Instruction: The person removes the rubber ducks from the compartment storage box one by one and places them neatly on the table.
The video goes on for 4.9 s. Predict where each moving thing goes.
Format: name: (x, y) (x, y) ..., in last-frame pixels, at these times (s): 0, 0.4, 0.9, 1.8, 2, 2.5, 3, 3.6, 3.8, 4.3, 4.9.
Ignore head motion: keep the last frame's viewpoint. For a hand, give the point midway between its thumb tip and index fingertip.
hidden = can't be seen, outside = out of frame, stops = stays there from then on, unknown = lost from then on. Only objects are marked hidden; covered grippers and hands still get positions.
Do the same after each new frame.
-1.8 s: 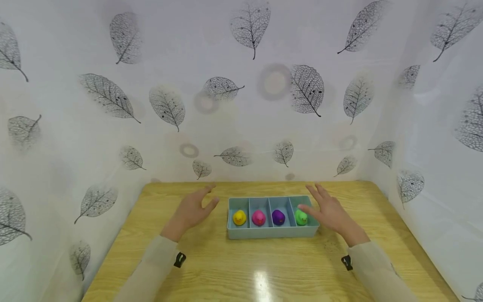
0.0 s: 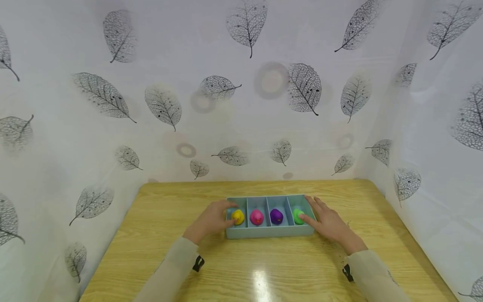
yellow rubber duck: (238, 217) (238, 217) (238, 217) (238, 217) (239, 216) (238, 210) (236, 206) (227, 200) (224, 200) (218, 204) (212, 210)
left hand: (236, 215) (237, 216) (237, 217) (238, 218) (238, 218) (237, 212) (235, 208) (228, 203) (225, 201) (218, 204) (212, 211)

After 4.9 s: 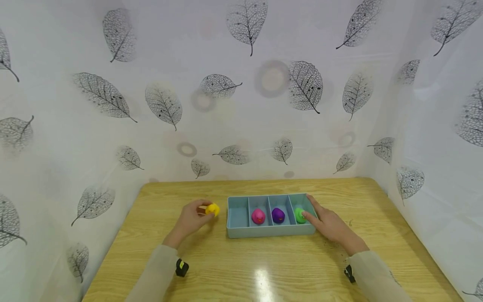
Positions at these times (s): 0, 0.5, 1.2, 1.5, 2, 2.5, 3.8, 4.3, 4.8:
yellow rubber duck: (213, 210) (208, 214) (204, 216) (204, 216) (204, 217) (204, 217) hidden hidden (204, 217)
left hand: (213, 211) (208, 213) (204, 215) (205, 216) (204, 217) (204, 217) (222, 201) (232, 202) (242, 205)

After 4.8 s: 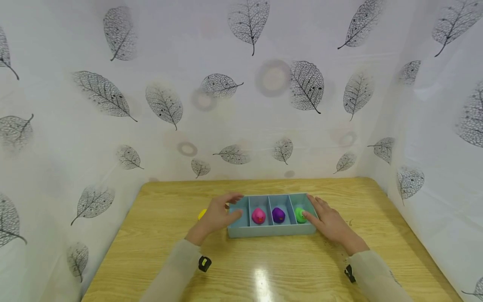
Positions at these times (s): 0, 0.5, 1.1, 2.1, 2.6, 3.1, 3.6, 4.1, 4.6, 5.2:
left hand: (242, 205) (249, 208) (255, 210) (259, 214) (261, 215) (262, 217) (262, 221) (262, 219) stops

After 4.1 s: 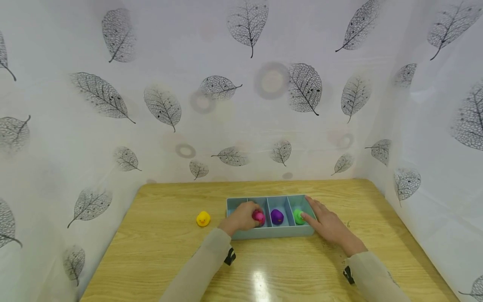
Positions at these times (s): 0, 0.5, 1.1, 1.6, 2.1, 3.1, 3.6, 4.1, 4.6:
pink rubber duck: (259, 217) (260, 216) (260, 216) (260, 212) (252, 199) (221, 197) (206, 200) (194, 204) (184, 210)
left hand: (261, 221) (263, 220) (264, 219) (264, 215) (256, 201) (225, 198) (208, 200) (195, 204) (185, 209)

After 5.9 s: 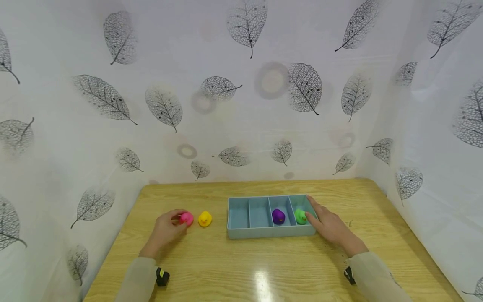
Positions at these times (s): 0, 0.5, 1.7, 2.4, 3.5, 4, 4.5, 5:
left hand: (186, 219) (186, 220) (208, 207) (231, 206) (255, 206) (263, 207) (274, 211) (280, 214)

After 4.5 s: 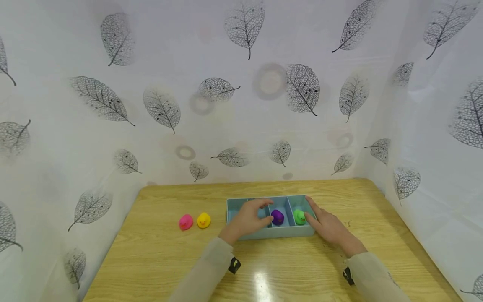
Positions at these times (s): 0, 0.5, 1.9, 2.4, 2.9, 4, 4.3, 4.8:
purple rubber duck: (277, 217) (277, 217) (278, 217) (278, 218) (280, 218) (279, 208) (277, 204) (269, 199)
left hand: (273, 211) (279, 214) (281, 219) (282, 220) (283, 221) (283, 211) (280, 208) (273, 201)

